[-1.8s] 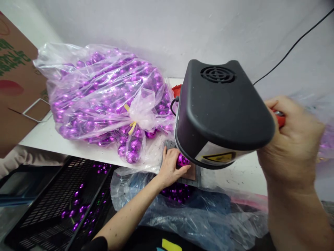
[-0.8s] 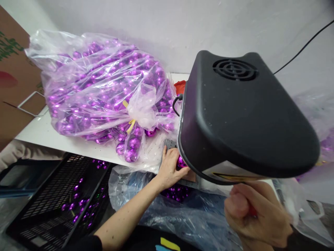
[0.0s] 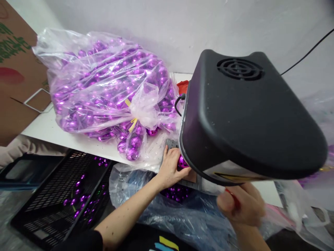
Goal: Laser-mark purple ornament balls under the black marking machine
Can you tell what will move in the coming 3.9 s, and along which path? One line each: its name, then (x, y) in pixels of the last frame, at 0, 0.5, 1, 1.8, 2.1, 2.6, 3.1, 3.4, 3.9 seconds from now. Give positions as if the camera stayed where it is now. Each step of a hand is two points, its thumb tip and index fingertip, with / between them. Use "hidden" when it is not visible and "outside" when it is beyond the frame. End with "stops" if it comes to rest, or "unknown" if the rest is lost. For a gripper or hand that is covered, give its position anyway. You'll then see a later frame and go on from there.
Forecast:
red machine lever handle: (235, 201) (264, 175) (314, 130) (310, 131) (312, 131) (315, 131) (318, 132) (314, 129) (308, 128)
purple ornament ball: (183, 162) (171, 184) hidden hidden hidden hidden hidden hidden hidden
purple ornament ball: hidden hidden hidden (157, 135) (154, 149) (164, 160) (167, 159) (179, 162) (184, 161)
left hand: (191, 168)/(189, 156) (179, 194)/(177, 174) (171, 197)/(169, 178) (157, 140)/(162, 130) (149, 143)/(159, 145) (166, 159)/(169, 154) (162, 153)/(169, 150) (185, 167)/(181, 153) (191, 169)/(189, 155)
right hand: (222, 184)/(218, 182) (293, 108)/(265, 118) (279, 110)/(264, 120) (277, 111)/(264, 118) unknown

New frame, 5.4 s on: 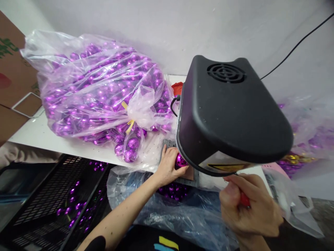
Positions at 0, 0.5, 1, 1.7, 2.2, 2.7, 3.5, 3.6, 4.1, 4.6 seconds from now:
red machine lever handle: (243, 199) (237, 198) (295, 165) (287, 123) hidden hidden (289, 120) (293, 121) (291, 123) (289, 123)
purple ornament ball: hidden hidden hidden hidden hidden hidden (159, 161) (160, 159) (170, 159) (180, 161)
left hand: (188, 169)/(186, 155) (188, 167)/(185, 156) (188, 167)/(186, 155) (170, 190)/(165, 174) (160, 182)/(164, 179) (144, 134)/(149, 129) (156, 156)/(164, 155) (154, 151)/(166, 153) (173, 163)/(173, 150) (187, 167)/(183, 153)
right hand: (227, 180)/(223, 174) (222, 180)/(218, 175) (273, 142)/(255, 140) (254, 114)/(251, 113) unknown

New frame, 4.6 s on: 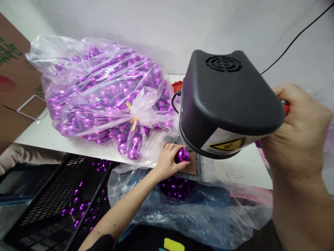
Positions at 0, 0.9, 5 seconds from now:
red machine lever handle: (285, 108) (268, 180) hidden
purple ornament ball: (123, 149) (123, 149) (167, 157)
left hand: (189, 162)/(185, 149) (191, 164)/(188, 150) (171, 158)/(171, 149)
right hand: (250, 95)/(250, 107) (235, 163)/(238, 161) unknown

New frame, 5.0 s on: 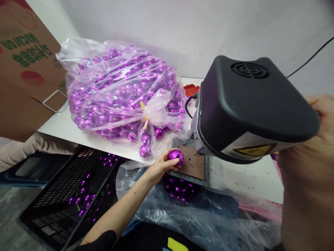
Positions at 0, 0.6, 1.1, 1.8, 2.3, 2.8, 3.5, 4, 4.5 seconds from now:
red machine lever handle: hidden (318, 118) (316, 118) (320, 118) (317, 117) (278, 195) (261, 197) (237, 186) (316, 120)
purple ornament ball: (176, 158) (184, 157) (192, 158) stops
left hand: (181, 159)/(180, 150) (190, 162)/(187, 150) (199, 166)/(196, 152) (198, 165)/(195, 151) (198, 166)/(197, 154) (199, 167)/(196, 152) (200, 167)/(195, 151) (200, 167)/(196, 152) (198, 164)/(196, 151)

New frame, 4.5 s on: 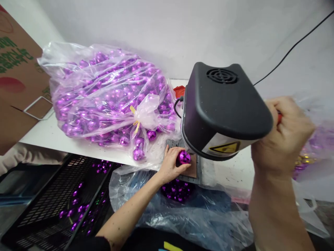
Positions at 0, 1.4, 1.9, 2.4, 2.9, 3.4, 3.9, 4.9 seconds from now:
purple ornament ball: (138, 154) (136, 151) (143, 148) (149, 146) (169, 164) (169, 157) (173, 156) (184, 158)
left hand: (190, 163)/(187, 150) (142, 151)/(137, 146) (150, 151)/(155, 151) (148, 149)/(152, 142) (167, 159)/(173, 155) (166, 152)/(170, 153) (179, 161)/(174, 148) (190, 166)/(188, 152)

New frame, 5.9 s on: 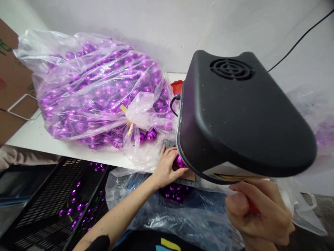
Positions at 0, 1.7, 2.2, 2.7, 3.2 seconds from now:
red machine lever handle: (253, 206) hidden hidden hidden (303, 125)
purple ornament ball: (151, 135) (151, 135) (150, 134) (157, 158) (170, 161)
left hand: (189, 170)/(187, 158) (170, 209)/(169, 200) (157, 139)/(156, 131) (152, 148)/(162, 147) (170, 162)/(171, 151)

